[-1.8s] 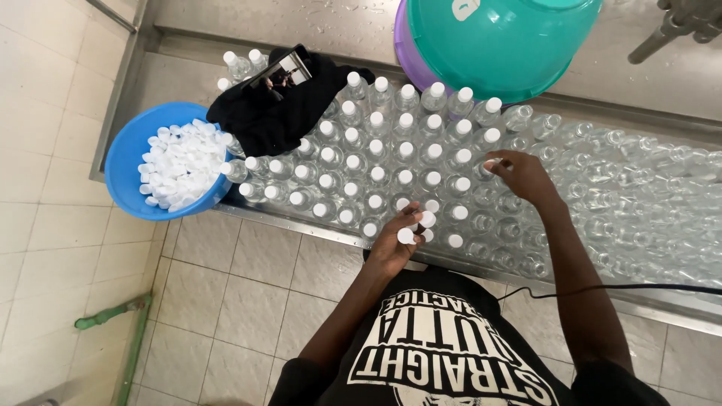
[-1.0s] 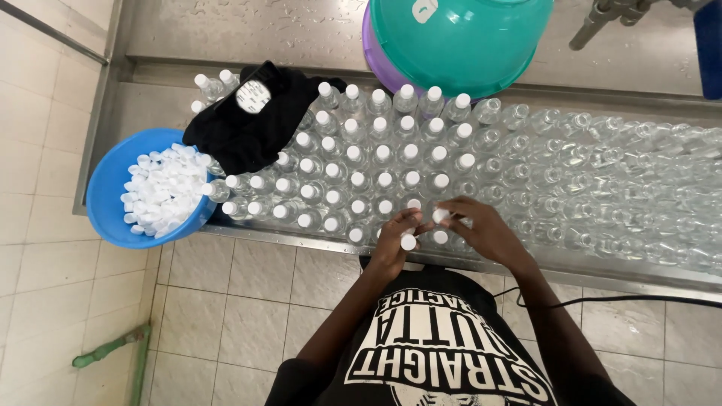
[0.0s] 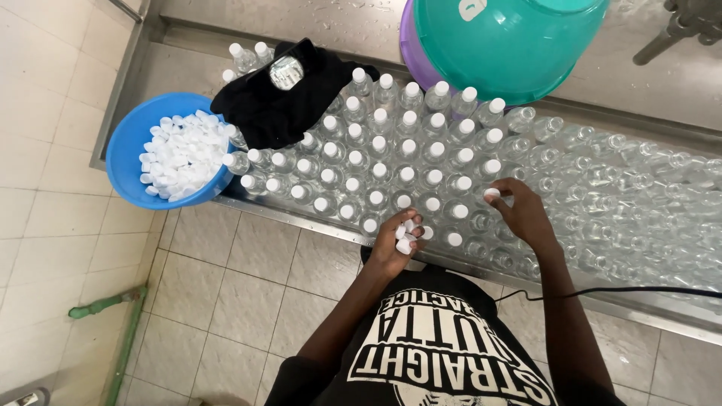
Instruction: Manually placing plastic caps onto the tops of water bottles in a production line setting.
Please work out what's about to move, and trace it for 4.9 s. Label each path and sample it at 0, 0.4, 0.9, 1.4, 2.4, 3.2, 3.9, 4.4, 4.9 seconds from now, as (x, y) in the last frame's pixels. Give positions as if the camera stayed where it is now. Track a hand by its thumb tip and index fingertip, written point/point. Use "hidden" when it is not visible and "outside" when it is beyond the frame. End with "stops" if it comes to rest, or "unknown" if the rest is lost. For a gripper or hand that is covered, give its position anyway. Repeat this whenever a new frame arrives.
handful of white bottle caps: (405, 236) (405, 235) (402, 235) (404, 236) (415, 248) (404, 242) (408, 236) (410, 214) (441, 133)
white bottle cap: hidden hidden hidden hidden (417, 240) (501, 214) (488, 222) stops
left hand: (413, 213)/(412, 213) (414, 212)/(410, 213) (411, 211)/(409, 210) (413, 212)/(411, 213) (411, 207)/(429, 217) (412, 218)/(413, 217) (414, 216)/(415, 211) (417, 190)/(415, 182) (452, 104)/(451, 92)
right hand: (487, 199)/(492, 188) (484, 195)/(487, 187) (485, 192)/(484, 185) (487, 191)/(487, 184) (418, 248)/(415, 225) (494, 221)/(504, 207) (485, 221)/(484, 215) stops

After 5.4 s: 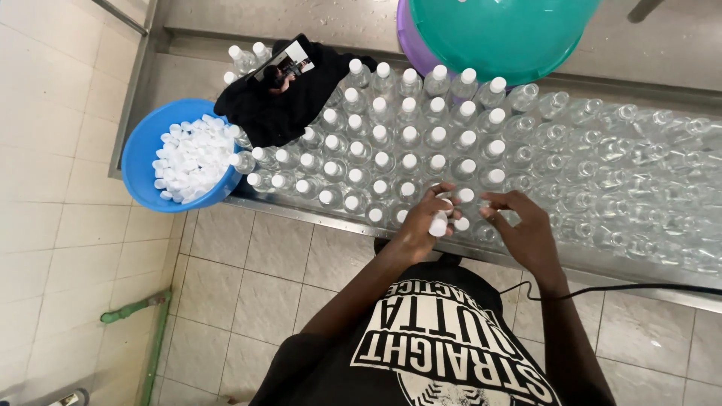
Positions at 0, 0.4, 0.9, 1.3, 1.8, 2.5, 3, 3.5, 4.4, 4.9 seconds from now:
handful of white bottle caps: (440, 221) (449, 247) (458, 279) (472, 273) (444, 272) (415, 269) (451, 261) (459, 271) (467, 269) (450, 262)
white bottle cap: hidden hidden (491, 272) (492, 253) (490, 236) stops
white bottle cap: hidden hidden hidden hidden hidden hidden (456, 247) (478, 241) (532, 216) (524, 207)
left hand: (449, 206)/(452, 188) (457, 208)/(459, 212) (473, 230)/(467, 237) (480, 235)/(480, 247) (460, 246)/(458, 242) (431, 247)/(433, 243) (460, 250)/(467, 232) (484, 248)/(474, 227) (485, 230)/(493, 234) (461, 226)/(472, 227)
right hand: (479, 210)/(483, 198) (454, 256)/(454, 240) (466, 278)/(465, 266) (500, 253)/(491, 242) (484, 244)/(486, 226) (485, 230)/(482, 221) (488, 231)/(484, 221) (489, 228)/(485, 221) (526, 223)/(532, 203) (519, 215)/(522, 201)

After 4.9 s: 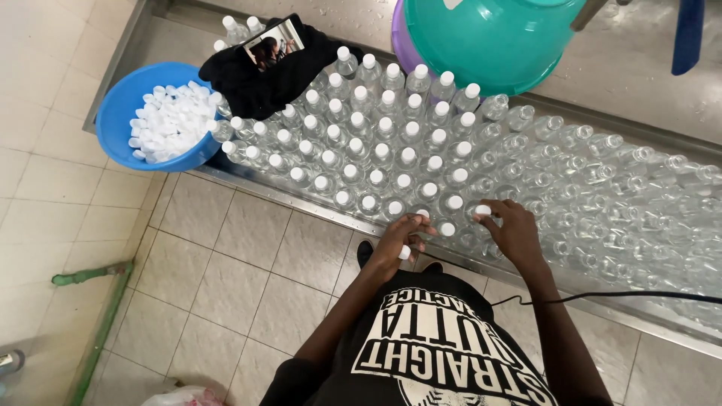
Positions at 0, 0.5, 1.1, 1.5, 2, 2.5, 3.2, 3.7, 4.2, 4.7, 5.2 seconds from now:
white bottle cap: hidden hidden hidden (414, 240) (446, 238) (488, 188) (489, 183) (484, 184) (494, 185) stops
left hand: (418, 218)/(429, 221) (426, 217)/(436, 219) (427, 217)/(436, 220) (418, 234)/(426, 211) (447, 232)/(443, 210) (420, 217)/(424, 207) (388, 214)/(393, 210) (226, 171)/(234, 166) (218, 131)/(194, 116) (220, 124)/(213, 121) (220, 109)/(219, 117)
right hand: (476, 217)/(481, 205) (477, 208)/(478, 201) (481, 211)/(479, 203) (479, 212)/(485, 203) (444, 248)/(445, 229) (478, 192)/(487, 177) (487, 181)/(484, 177) (483, 183)/(481, 178) (510, 198)/(523, 190) (531, 237)/(549, 228) (525, 248)/(543, 236)

